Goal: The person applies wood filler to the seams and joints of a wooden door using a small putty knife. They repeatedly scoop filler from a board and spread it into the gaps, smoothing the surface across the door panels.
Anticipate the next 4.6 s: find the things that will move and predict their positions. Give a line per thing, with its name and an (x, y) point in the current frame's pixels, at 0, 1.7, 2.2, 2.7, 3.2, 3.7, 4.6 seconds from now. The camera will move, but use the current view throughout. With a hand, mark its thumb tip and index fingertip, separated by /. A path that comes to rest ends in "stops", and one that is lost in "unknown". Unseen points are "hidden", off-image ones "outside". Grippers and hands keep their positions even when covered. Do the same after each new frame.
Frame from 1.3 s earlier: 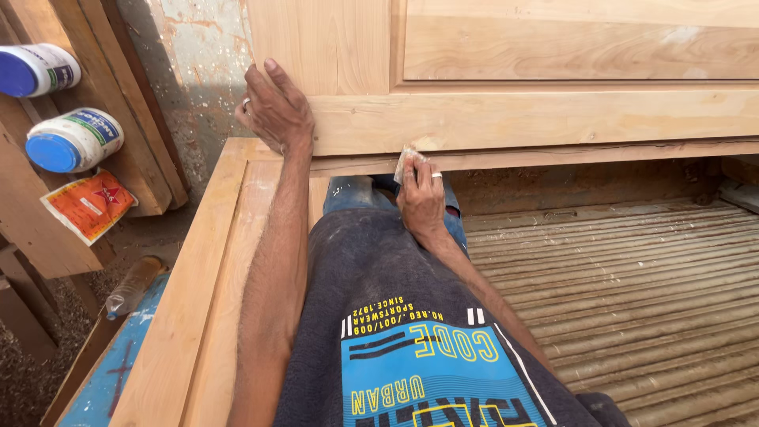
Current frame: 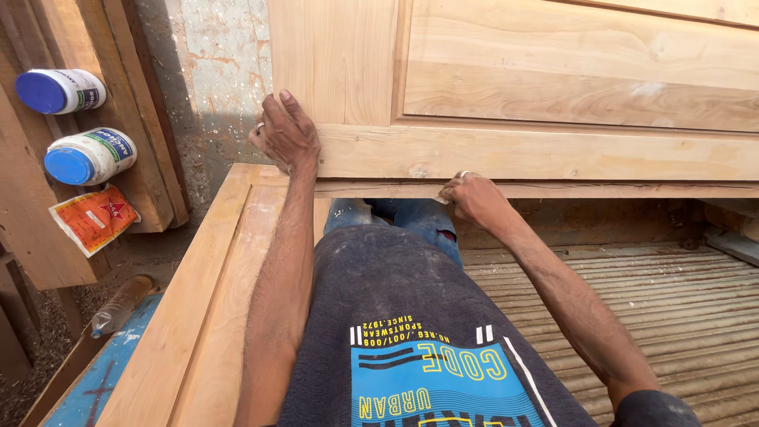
small flat putty knife: (447, 193) outside outside outside (641, 162) (531, 128) (309, 139)
right hand: (461, 198)/(442, 193) outside outside outside (655, 158)/(643, 163) (551, 122)/(544, 123) (319, 158)/(307, 133)

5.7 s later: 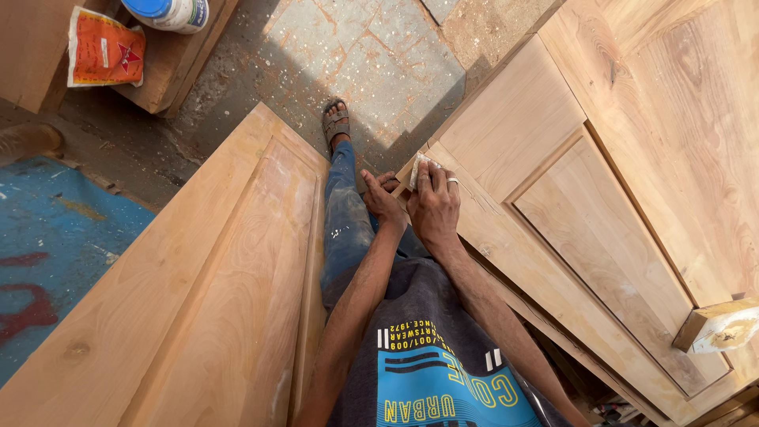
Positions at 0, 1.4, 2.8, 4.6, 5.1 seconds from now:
small flat putty knife: (419, 171) (444, 155) (437, 195) (746, 350) (752, 340)
right hand: (424, 187)/(428, 159) (467, 163)/(449, 148) (446, 203)/(450, 180) (745, 359)/(754, 356) (747, 340)/(752, 337)

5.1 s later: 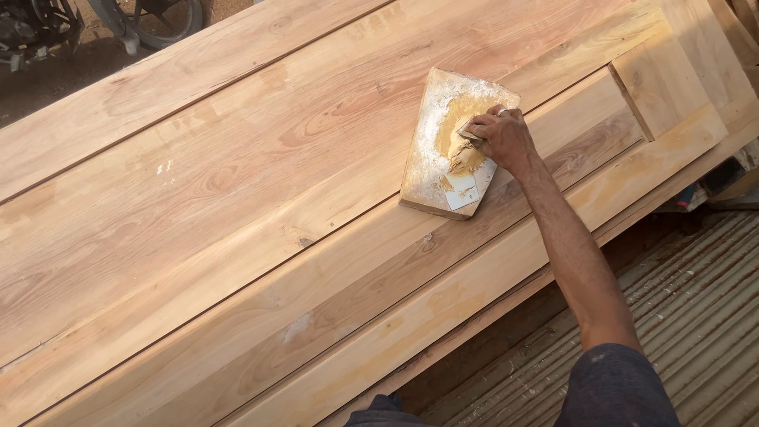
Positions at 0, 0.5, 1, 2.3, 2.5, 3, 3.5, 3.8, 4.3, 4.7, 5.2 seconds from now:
small flat putty knife: (472, 132) (467, 162) outside outside outside outside outside outside outside outside outside
right hand: (471, 140)/(468, 131) (471, 172)/(461, 156) outside outside outside outside outside outside outside outside outside

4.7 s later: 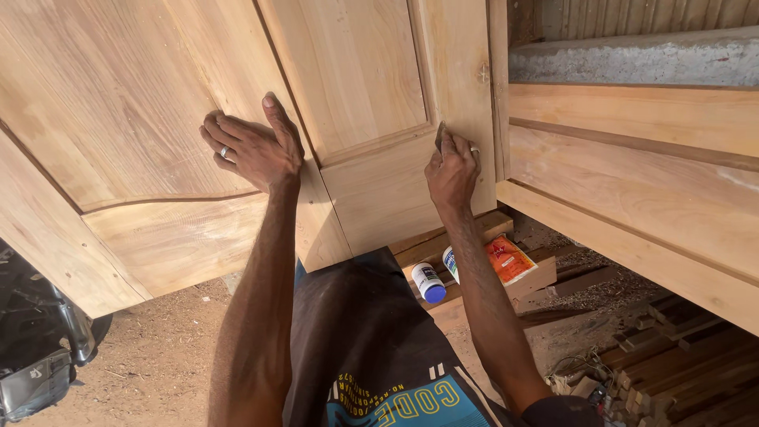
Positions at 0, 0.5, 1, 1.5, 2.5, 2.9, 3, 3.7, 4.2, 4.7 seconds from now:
small flat putty knife: (441, 136) (429, 132) (444, 151) (444, 166) (458, 192) (471, 229) (476, 228) (443, 228) (445, 191) (460, 195)
right hand: (445, 152)/(451, 132) (431, 159)/(442, 132) (460, 157)/(458, 137) (436, 191)/(451, 167) (474, 203)/(456, 188) (476, 230)/(477, 225) (477, 232)/(480, 220) (445, 237)/(450, 216) (450, 197)/(454, 179) (476, 202)/(460, 188)

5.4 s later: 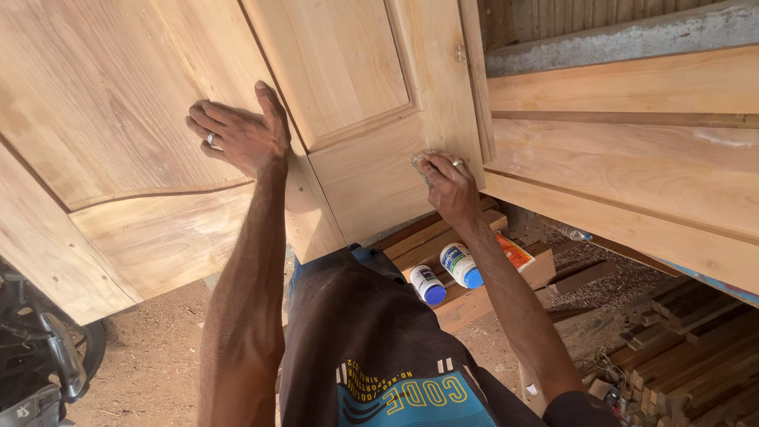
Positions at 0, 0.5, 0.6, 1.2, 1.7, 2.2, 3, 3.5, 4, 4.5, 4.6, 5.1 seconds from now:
small flat putty knife: (422, 164) (406, 188) (398, 171) (421, 160) (403, 205) (356, 213) (312, 164) (316, 175) (296, 191) (297, 220) (308, 211) (308, 99)
left hand: (264, 84)/(208, 103) (266, 84)/(212, 103) (269, 84)/(216, 102) (267, 84)/(211, 101) (266, 86)/(213, 104) (246, 94)/(209, 97) (80, 62)/outside (79, 63)/outside (87, 62)/(5, 43) (68, 69)/outside (68, 72)/outside outside
right hand: (439, 186)/(427, 168) (413, 194)/(402, 173) (406, 196)/(396, 173) (417, 175)/(423, 153) (397, 205)/(396, 202) (359, 213)/(354, 208) (309, 189)/(320, 164) (288, 186)/(307, 166) (303, 207)/(320, 184) (299, 216)/(306, 224) (308, 218)/(312, 221) (304, 90)/(297, 89)

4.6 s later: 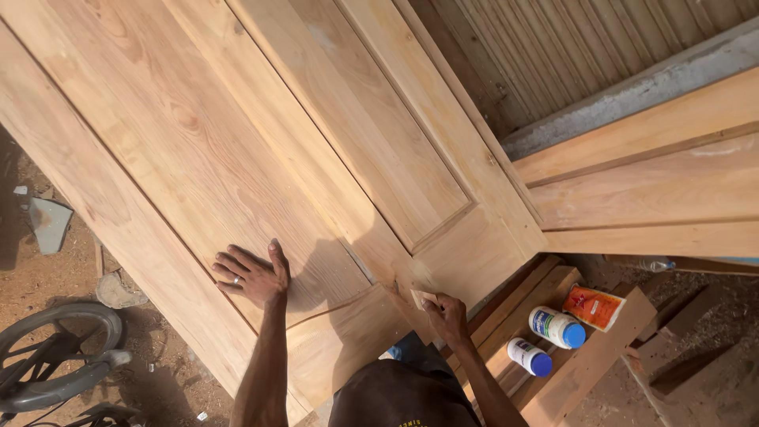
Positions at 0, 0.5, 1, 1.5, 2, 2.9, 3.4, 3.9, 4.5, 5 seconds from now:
small flat putty knife: (423, 300) (406, 223) outside outside outside (303, 9) (311, 38) (332, 74) (447, 304) (445, 291)
wooden board with yellow filler: hidden outside outside outside outside outside (307, 34) (307, 34) (307, 34) hidden
left hand: (274, 251)/(228, 254) (228, 166)/(196, 167) (229, 143)/(183, 143) (230, 139)/(186, 141) (226, 136)/(178, 134) (229, 139)/(181, 135) (235, 142)/(190, 144) (235, 138)/(187, 141) (235, 145)/(192, 148) unknown
right hand: (426, 305)/(428, 307) (403, 218)/(397, 219) outside outside outside outside/(307, 3) (321, 54)/(311, 34) (333, 74)/(329, 70) (451, 307)/(452, 296) (430, 309)/(436, 287)

